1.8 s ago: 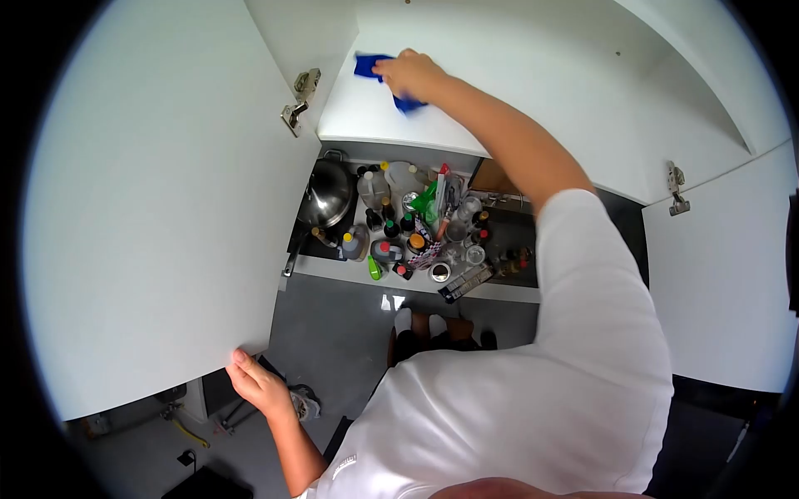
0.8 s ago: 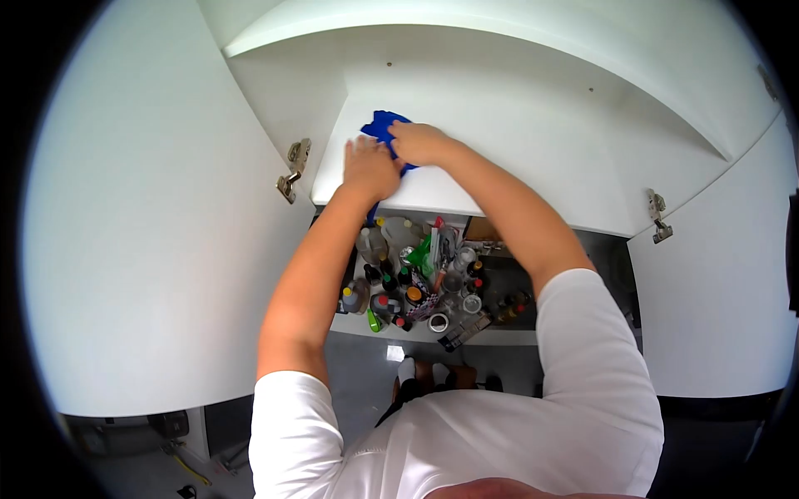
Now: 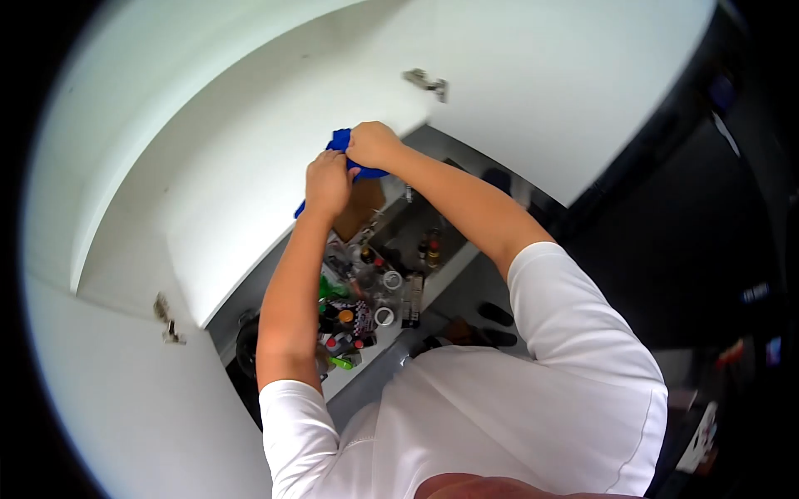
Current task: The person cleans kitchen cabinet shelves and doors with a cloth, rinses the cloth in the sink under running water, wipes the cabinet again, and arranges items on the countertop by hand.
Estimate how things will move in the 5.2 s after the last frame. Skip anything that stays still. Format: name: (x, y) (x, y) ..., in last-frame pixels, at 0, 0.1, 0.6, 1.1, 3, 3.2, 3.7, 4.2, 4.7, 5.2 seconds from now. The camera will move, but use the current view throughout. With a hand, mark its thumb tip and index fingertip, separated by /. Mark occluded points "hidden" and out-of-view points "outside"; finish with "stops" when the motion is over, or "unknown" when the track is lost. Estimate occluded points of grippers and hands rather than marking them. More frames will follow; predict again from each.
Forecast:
blue cleaning cloth: (347, 152) (368, 162) (472, 134) hidden (513, 175) (517, 195) (568, 202) (541, 176) (554, 182) (502, 150)
white cabinet door: (556, 81) (556, 81) (556, 81) (543, 20) (554, 144) (554, 144) (554, 144) (575, 131) (565, 114) (564, 105)
left hand: (357, 170)/(346, 161) (373, 173)/(362, 162) (449, 109)/(466, 106) unknown
right hand: (351, 152)/(358, 150) (370, 148)/(377, 149) (585, 122)/(591, 102) (700, 57)/(663, 27) (690, 77)/(657, 48) (605, 195)/(600, 192) (569, 221)/(566, 203) (536, 204)/(531, 191) (546, 205)/(542, 194) (496, 179)/(490, 171)

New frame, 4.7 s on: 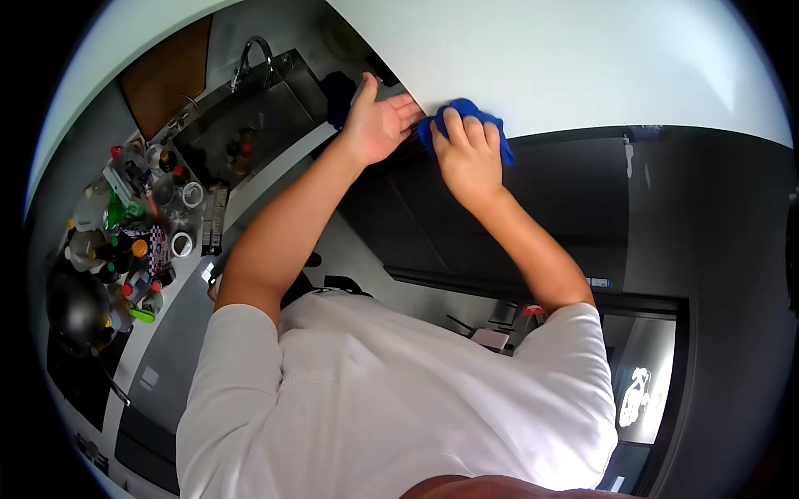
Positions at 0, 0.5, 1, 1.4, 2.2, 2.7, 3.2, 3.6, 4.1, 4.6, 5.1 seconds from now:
blue cleaning cloth: (464, 119) (418, 52) outside (401, 30) (464, 70) (441, 6) (446, 147) (407, 212) (420, 212) (427, 198) (408, 141)
white cabinet door: (562, 62) (578, 56) (581, 15) outside (595, 26) (610, 23) (578, 54) (553, 80) (515, 119) (389, 44) (232, 86)
left hand: (369, 72)/(425, 97) (359, 69)/(416, 79) (357, 73)/(422, 92) (353, 78)/(425, 91) (355, 82)/(424, 101) (357, 78)/(422, 100) (381, 54)/(450, 89) (423, 62)/(449, 92) (399, 100)/(404, 105) (291, 118)/(296, 126) (246, 111)/(248, 121)
right hand: (440, 142)/(441, 127) (387, 86)/(384, 73) (335, 25)/(333, 17) (370, 55)/(370, 46) (434, 98)/(429, 81) (413, 33)/(409, 29) (466, 144)/(463, 125) (415, 195)/(418, 180) (426, 201)/(419, 195) (437, 189)/(430, 184) (421, 122)/(416, 121)

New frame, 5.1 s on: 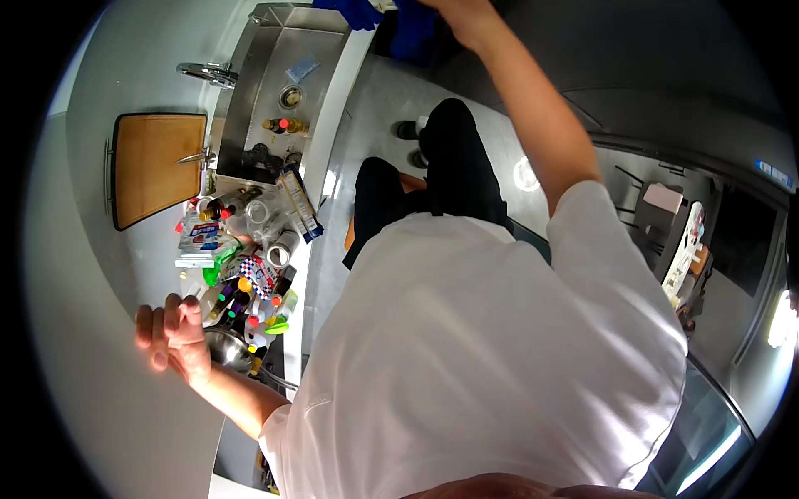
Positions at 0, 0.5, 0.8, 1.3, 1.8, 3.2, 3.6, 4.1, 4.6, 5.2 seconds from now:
blue cleaning cloth: (416, 27) outside outside outside (444, 13) (327, 122) (314, 116) (310, 98) (311, 88) (312, 104)
yellow oil bottle with red cap: (293, 126) (293, 126) (293, 126) (293, 126) (293, 126) (287, 127) (283, 91) outside outside outside
left hand: (133, 343)/(141, 341) (312, 179)/(303, 173) (351, 128)/(327, 128) (317, 118)/(294, 134) (343, 110)/(323, 123) (318, 131)/(313, 135) (305, 124)/(302, 128) (299, 108)/(297, 108) (300, 97)/(298, 97) (303, 113)/(303, 112)
right hand: outside outside outside outside (450, 3)/outside (289, 126)/(282, 121) (285, 89)/(282, 84) outside outside (268, 76)/(259, 71)

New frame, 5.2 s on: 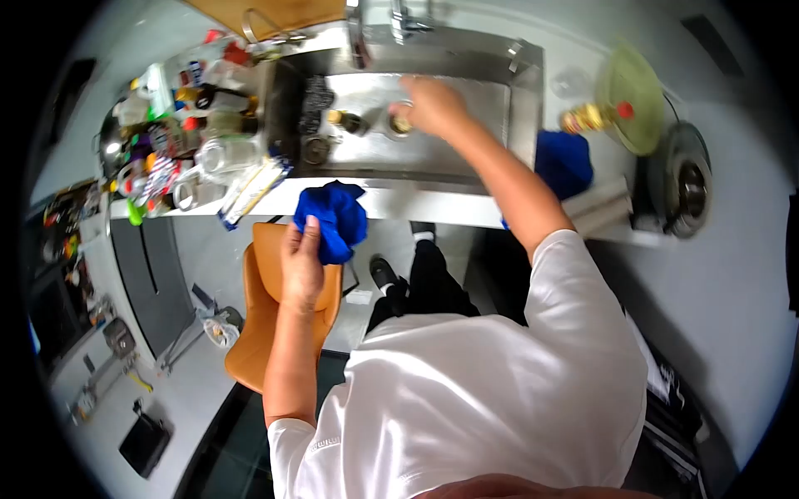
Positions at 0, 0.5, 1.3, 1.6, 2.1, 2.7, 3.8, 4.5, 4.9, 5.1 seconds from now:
blue cleaning cloth: (333, 220) (316, 240) (309, 206) (320, 189) (359, 161) (369, 155) (377, 104) (385, 86) (381, 106) (369, 100)
dark sauce bottle with gold cap: (347, 121) (348, 130) (378, 116) (440, 78) (497, 12) (500, 3) (511, 2) stops
left hand: (311, 215)/(322, 206) (294, 240)/(304, 226) (287, 198)/(301, 188) (302, 178)/(316, 172) (341, 146)/(353, 140) (349, 141)/(360, 134) (346, 81)/(353, 96) (364, 77)/(374, 90) (369, 75)/(386, 84) (351, 79)/(378, 86)
right hand: (393, 109)/(406, 86) (341, 123)/(344, 109) (380, 109)/(393, 98) (448, 56)/(464, 47) outside outside (399, 83)/(380, 91) (357, 103)/(366, 101) (396, 73)/(384, 90) (374, 92)/(386, 95)

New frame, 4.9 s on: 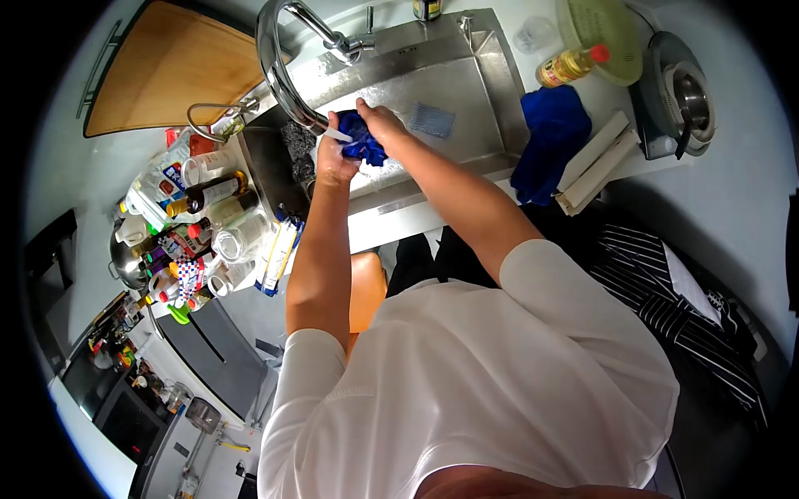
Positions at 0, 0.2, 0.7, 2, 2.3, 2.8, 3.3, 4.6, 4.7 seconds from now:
blue cleaning cloth: (358, 138) (345, 136) (347, 128) (340, 155) (345, 162) (350, 139) (354, 145) (345, 154) (338, 139)
left hand: (333, 115)/(354, 115) (319, 124)/(347, 118) (319, 116)/(343, 120) (322, 125)/(341, 126) (322, 136)/(347, 133) (336, 121)/(350, 128) (325, 127)/(347, 121) (318, 134)/(351, 128) (322, 131)/(354, 129)
right hand: (358, 101)/(354, 120) (346, 129)/(359, 124) (333, 151)/(345, 156) (352, 126)/(360, 132) (348, 143)/(361, 136) (329, 154)/(342, 153) (352, 126)/(365, 118) (331, 162)/(346, 160) (320, 175)/(340, 165)

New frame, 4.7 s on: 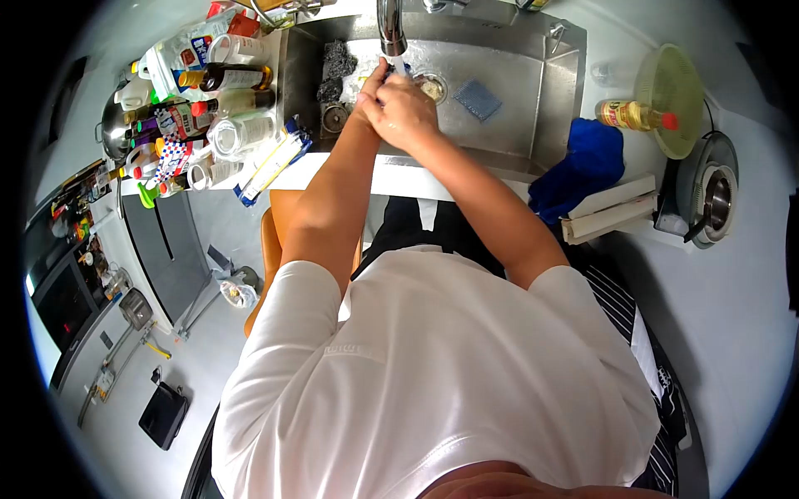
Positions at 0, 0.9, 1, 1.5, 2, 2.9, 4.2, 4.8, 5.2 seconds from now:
blue cleaning cloth: (392, 72) (390, 87) (390, 90) (418, 93) (394, 83) (397, 96) (397, 96) (403, 104) (398, 83)
left hand: (377, 58)/(409, 71) (367, 58)/(397, 64) (374, 60)/(406, 64) (392, 59)/(419, 64) (377, 59)/(405, 75) (380, 77)/(406, 76) (388, 65)/(416, 74) (377, 71)/(402, 72) (395, 69)/(416, 76)
right hand: (361, 98)/(384, 98) (379, 91)/(401, 83) (369, 104)/(396, 93) (435, 56)/(426, 77) (369, 106)/(386, 97) (393, 87)/(411, 81) (379, 95)/(403, 103) (399, 84)/(413, 81) (372, 101)/(390, 106)

